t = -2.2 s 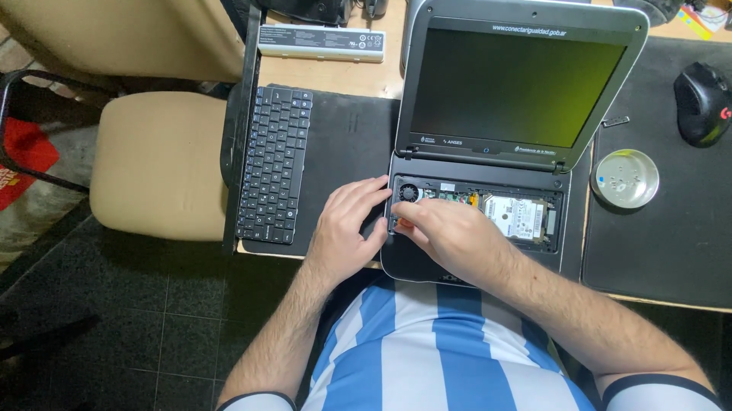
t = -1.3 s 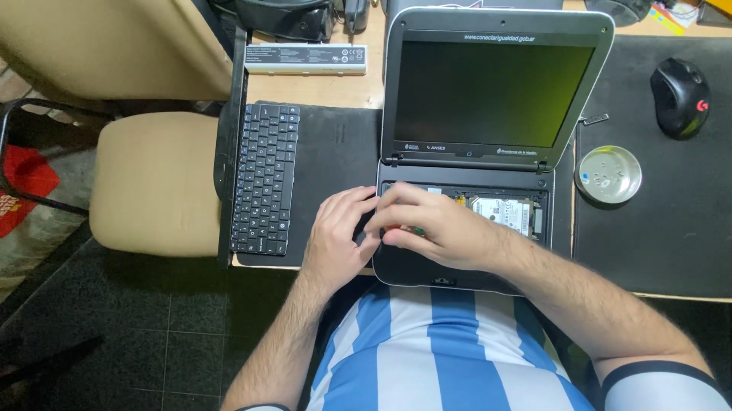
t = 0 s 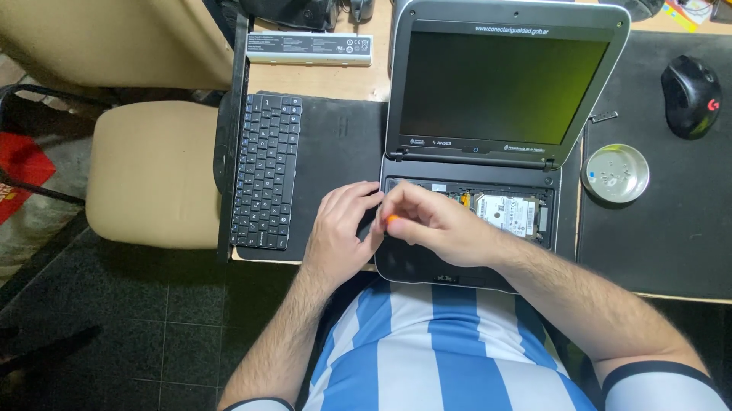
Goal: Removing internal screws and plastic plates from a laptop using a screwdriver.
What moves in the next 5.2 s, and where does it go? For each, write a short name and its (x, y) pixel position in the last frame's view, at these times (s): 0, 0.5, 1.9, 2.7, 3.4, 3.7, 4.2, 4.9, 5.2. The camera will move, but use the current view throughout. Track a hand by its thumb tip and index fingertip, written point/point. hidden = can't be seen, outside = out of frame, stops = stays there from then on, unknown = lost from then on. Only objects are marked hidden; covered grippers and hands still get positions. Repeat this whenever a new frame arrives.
red and orange screwdriver: (392, 220) (390, 219) (432, 201) (710, 187) (625, 218) (631, 227) (639, 246) stops
left hand: (381, 218)/(384, 196) (381, 219)/(384, 196) (380, 218)/(384, 196) (376, 219)/(379, 195) (378, 209)/(382, 174) (375, 220)/(377, 186) (380, 222)/(373, 194) (380, 219)/(365, 199) (381, 221)/(365, 199)
right hand: (383, 222)/(373, 217) (390, 210)/(372, 222) (429, 206)/(413, 184) (675, 173)/(689, 178) (603, 215)/(595, 198) (610, 221)/(597, 224) (616, 243)/(603, 233) (651, 271)/(601, 248) (653, 273)/(602, 250)

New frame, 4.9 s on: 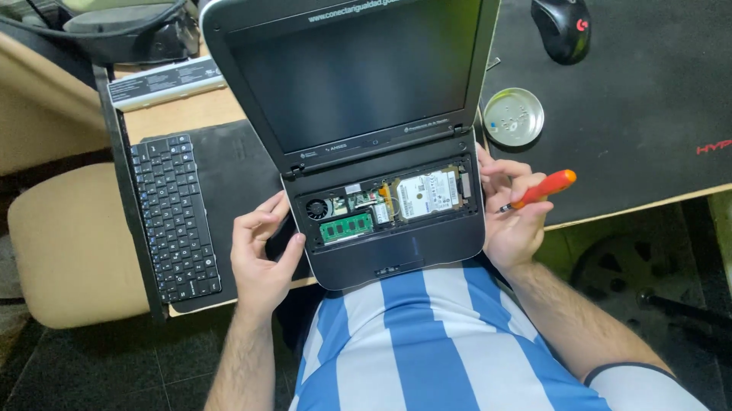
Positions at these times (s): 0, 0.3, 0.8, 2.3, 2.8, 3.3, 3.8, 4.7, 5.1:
red and orange screwdriver: (540, 191) (540, 193) (537, 194) (509, 159) (482, 158) (479, 160) (469, 160) (481, 146) (479, 148)
left hand: (302, 234)/(278, 220) (304, 236)/(278, 221) (304, 236)/(281, 222) (301, 231)/(292, 202) (305, 232)/(291, 203) (306, 231)/(297, 205) stops
right hand: (556, 209)/(514, 198) (556, 212)/(513, 201) (554, 214)/(512, 201) (483, 160)/(483, 141) (468, 162)/(497, 131) (462, 159)/(487, 144) (481, 148)/(472, 147) (499, 126)/(479, 120) (493, 137)/(485, 127)

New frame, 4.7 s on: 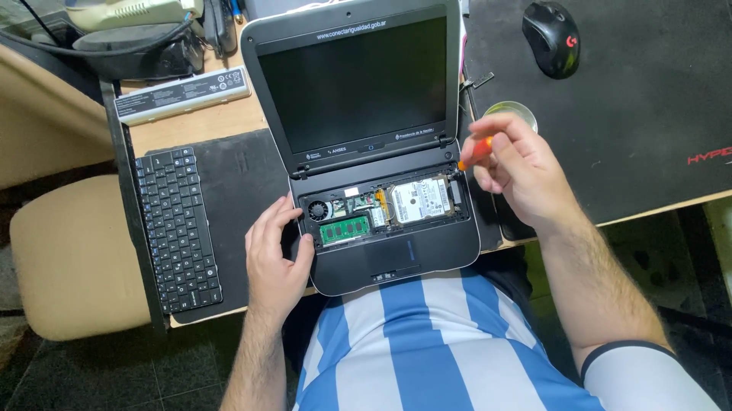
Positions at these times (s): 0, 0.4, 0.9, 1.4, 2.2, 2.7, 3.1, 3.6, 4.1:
red and orange screwdriver: (476, 152) (474, 154) (476, 159) (473, 157) (517, 145) (567, 114) (537, 152) (487, 199) (485, 200)
right hand: (493, 132)/(474, 127) (487, 143)/(480, 133) (474, 156)/(478, 143) (495, 142)/(478, 142) (541, 131)/(524, 125) (539, 114)/(557, 112) (503, 151)/(526, 139) (464, 200)/(482, 175) (474, 201)/(473, 179)

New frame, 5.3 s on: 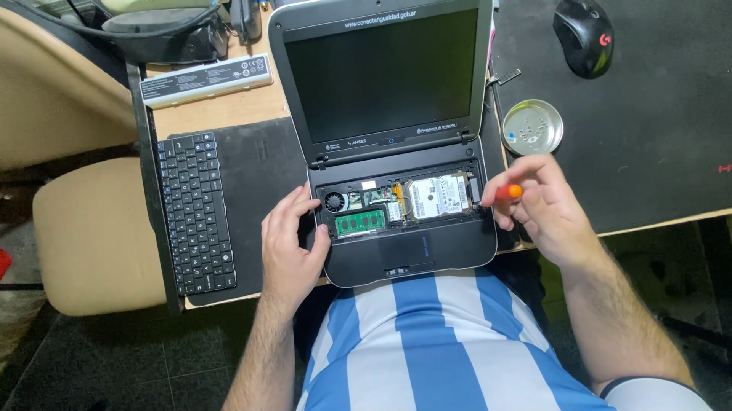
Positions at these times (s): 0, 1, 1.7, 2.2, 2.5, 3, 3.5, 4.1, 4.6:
red and orange screwdriver: (504, 194) (502, 192) (596, 132) (629, 117) (547, 169) (555, 183) (557, 187) (538, 185) (513, 170)
left hand: (320, 226)/(319, 203) (321, 227)/(319, 204) (320, 228)/(318, 202) (320, 227)/(318, 201) (320, 233)/(316, 199) (321, 234)/(306, 224) (323, 235)/(307, 228) (322, 239)/(310, 225) (303, 189)/(293, 171)
right hand: (526, 186)/(507, 173) (527, 180)/(497, 183) (553, 134)/(598, 120) (599, 109)/(605, 112) (523, 169)/(517, 161) (494, 199)/(529, 195) (495, 200)/(529, 195) (483, 208)/(518, 197) (477, 184)/(501, 182)

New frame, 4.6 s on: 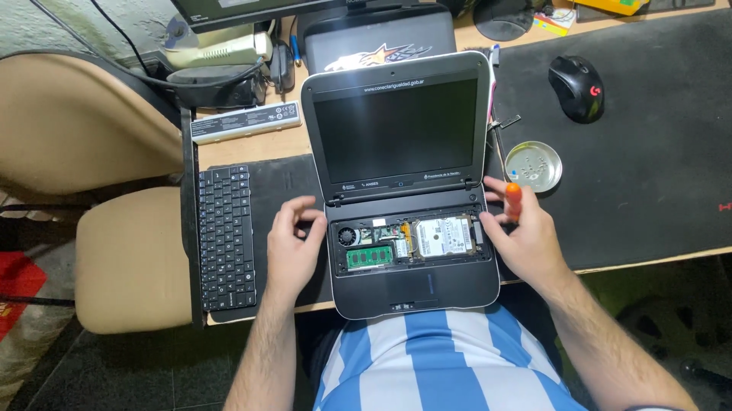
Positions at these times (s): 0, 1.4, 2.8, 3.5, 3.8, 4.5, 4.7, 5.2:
open dark grey laptop: (403, 194) (413, 266) (422, 302) stops
red and orange screwdriver: (514, 205) (519, 222) (494, 249) (503, 163) (495, 169) (492, 169) (490, 171) (484, 168)
left hand: (322, 219)/(314, 202) (330, 266)/(330, 248) (350, 302)/(337, 289) (387, 190)/(389, 187) (369, 190)/(385, 190) stops
right hand: (481, 218)/(503, 216) (489, 237)/(510, 242) (484, 280)/(511, 266) (484, 170)/(510, 135) (478, 171)/(491, 149) (486, 165)/(482, 150) (486, 169)/(475, 154) (486, 161)/(486, 156)

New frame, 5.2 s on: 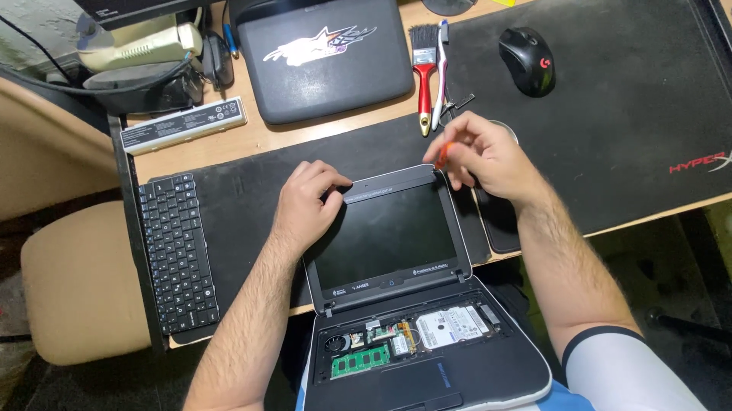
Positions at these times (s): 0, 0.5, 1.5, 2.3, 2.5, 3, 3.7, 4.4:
red and orange screwdriver: (444, 154) (445, 148) (447, 146) (448, 149) (440, 149) (459, 144) (454, 150) (447, 160)
left hand: (332, 188)/(348, 186) (330, 188)/(348, 185) (332, 187)/(348, 185) (331, 188)/(348, 185) (331, 188)/(348, 186) (332, 188)/(348, 186) (331, 189)/(348, 185) (424, 209)/(433, 178)
right hand: (445, 146)/(445, 141) (459, 125)/(441, 137) (443, 142)/(447, 127) (430, 157)/(448, 130) (452, 129)/(428, 124) (460, 124)/(457, 120) (436, 149)/(440, 137) (438, 165)/(440, 147)

